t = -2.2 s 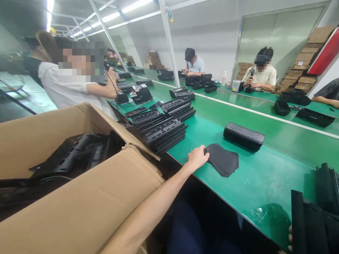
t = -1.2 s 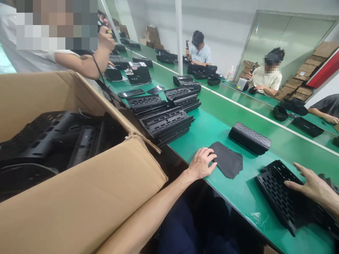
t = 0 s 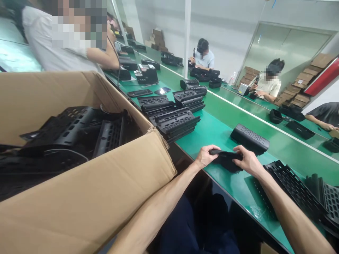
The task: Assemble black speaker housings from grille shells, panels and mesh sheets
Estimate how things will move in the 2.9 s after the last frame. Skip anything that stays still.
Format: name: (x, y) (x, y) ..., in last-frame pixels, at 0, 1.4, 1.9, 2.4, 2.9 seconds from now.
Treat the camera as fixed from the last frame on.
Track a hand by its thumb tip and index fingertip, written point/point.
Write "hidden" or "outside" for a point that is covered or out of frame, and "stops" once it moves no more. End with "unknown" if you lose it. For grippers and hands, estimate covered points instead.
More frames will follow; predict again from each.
stack of black mesh sheets: (228, 159) outside outside outside (210, 253)
left hand: (218, 154)/(221, 151) (197, 243)/(195, 235) (200, 245)/(199, 236) (200, 246)/(198, 238) (211, 222)/(223, 238)
right hand: (234, 161)/(232, 153) (219, 247)/(218, 238) (224, 248)/(222, 242) (224, 247)/(222, 243) (224, 247)/(222, 240)

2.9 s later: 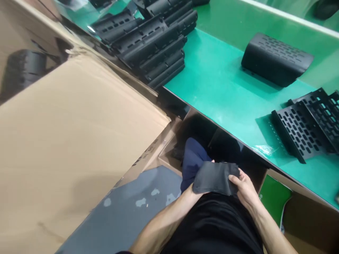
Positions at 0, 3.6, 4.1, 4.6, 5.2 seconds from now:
stack of black mesh sheets: (216, 178) (213, 171) (216, 171) (217, 174) (220, 179)
right hand: (227, 176)/(228, 170) (236, 183)/(234, 193) (233, 173)/(240, 175) (227, 173)/(227, 171) (231, 176)/(232, 173)

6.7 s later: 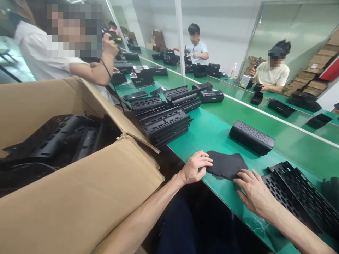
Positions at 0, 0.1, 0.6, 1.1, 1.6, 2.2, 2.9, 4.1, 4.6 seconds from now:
single black mesh sheet: hidden hidden hidden hidden (226, 195) (228, 204) (286, 242) (293, 237) outside
black perforated grille shell: hidden hidden hidden hidden hidden hidden hidden (295, 235) outside
left hand: (204, 169)/(214, 168) (204, 170)/(213, 170) (206, 173)/(214, 175) (207, 184)/(214, 179) (213, 189)/(208, 193) (217, 192)/(212, 197) (286, 224)/(282, 222) (287, 207)/(264, 199) (222, 231)/(217, 236)
right hand: (239, 187)/(232, 181) (240, 187)/(232, 180) (236, 191)/(230, 185) (235, 198)/(230, 192) (236, 213)/(232, 211) (239, 229)/(234, 227) outside (325, 253)/outside (267, 250)/outside

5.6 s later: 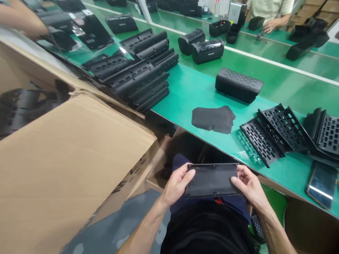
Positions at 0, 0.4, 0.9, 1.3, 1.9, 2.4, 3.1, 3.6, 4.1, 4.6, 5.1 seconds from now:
single black mesh sheet: (212, 181) (211, 179) (212, 177) (211, 180) (211, 182) (212, 184) (214, 183) (212, 182) (212, 190) (225, 176) (221, 177)
black perforated grille shell: (212, 180) (211, 179) (212, 177) (211, 179) (210, 181) (212, 183) (214, 182) (212, 182) (212, 190) (225, 175) (221, 176)
left hand: (195, 170)/(198, 172) (194, 169)/(198, 170) (193, 165)/(197, 168) (201, 167)/(198, 163) (205, 169)/(205, 170) (204, 173)/(205, 162) (192, 187)/(193, 187) (189, 190)/(197, 180) (186, 201)/(197, 185) (191, 180)/(205, 164) (188, 181)/(201, 169)
right hand: (231, 176)/(231, 170) (235, 177)/(230, 170) (232, 175)/(229, 168) (231, 177)/(227, 170) (230, 178)/(227, 171) (232, 180)/(230, 173) (236, 178)/(235, 170) (235, 180)/(233, 169) (237, 186)/(236, 172) (259, 168)/(255, 155) (253, 164)/(255, 153)

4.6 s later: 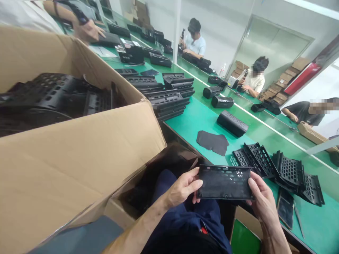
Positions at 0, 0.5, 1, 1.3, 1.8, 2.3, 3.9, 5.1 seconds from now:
single black mesh sheet: (225, 183) (221, 184) (213, 180) (209, 176) (203, 175) (202, 177) (196, 208) (190, 199)
black perforated grille shell: (225, 183) (221, 184) (213, 179) (209, 176) (203, 175) (202, 177) (196, 208) (190, 199)
left hand: (204, 181)/(209, 174) (200, 182)/(205, 179) (193, 177)/(199, 173) (183, 173)/(185, 162) (202, 187)/(204, 189) (203, 189)/(202, 192) unknown
right hand: (248, 178)/(243, 172) (244, 175)/(243, 171) (232, 173)/(232, 171) (227, 171)/(227, 170) (220, 173)/(219, 172) (218, 174)/(218, 172) (207, 178)/(209, 173) (193, 206)/(187, 207)

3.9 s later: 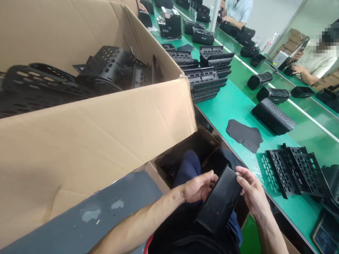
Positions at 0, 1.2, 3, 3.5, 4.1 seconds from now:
single black mesh sheet: (220, 200) (215, 189) hidden (206, 168) hidden
black perforated grille shell: (220, 200) (215, 189) hidden (206, 167) (212, 175)
black speaker housing: hidden hidden (285, 102) outside (238, 168)
right hand: (236, 175)/(236, 168) (218, 198)/(211, 196) (290, 88)/(287, 90) outside (242, 178)/(249, 144)

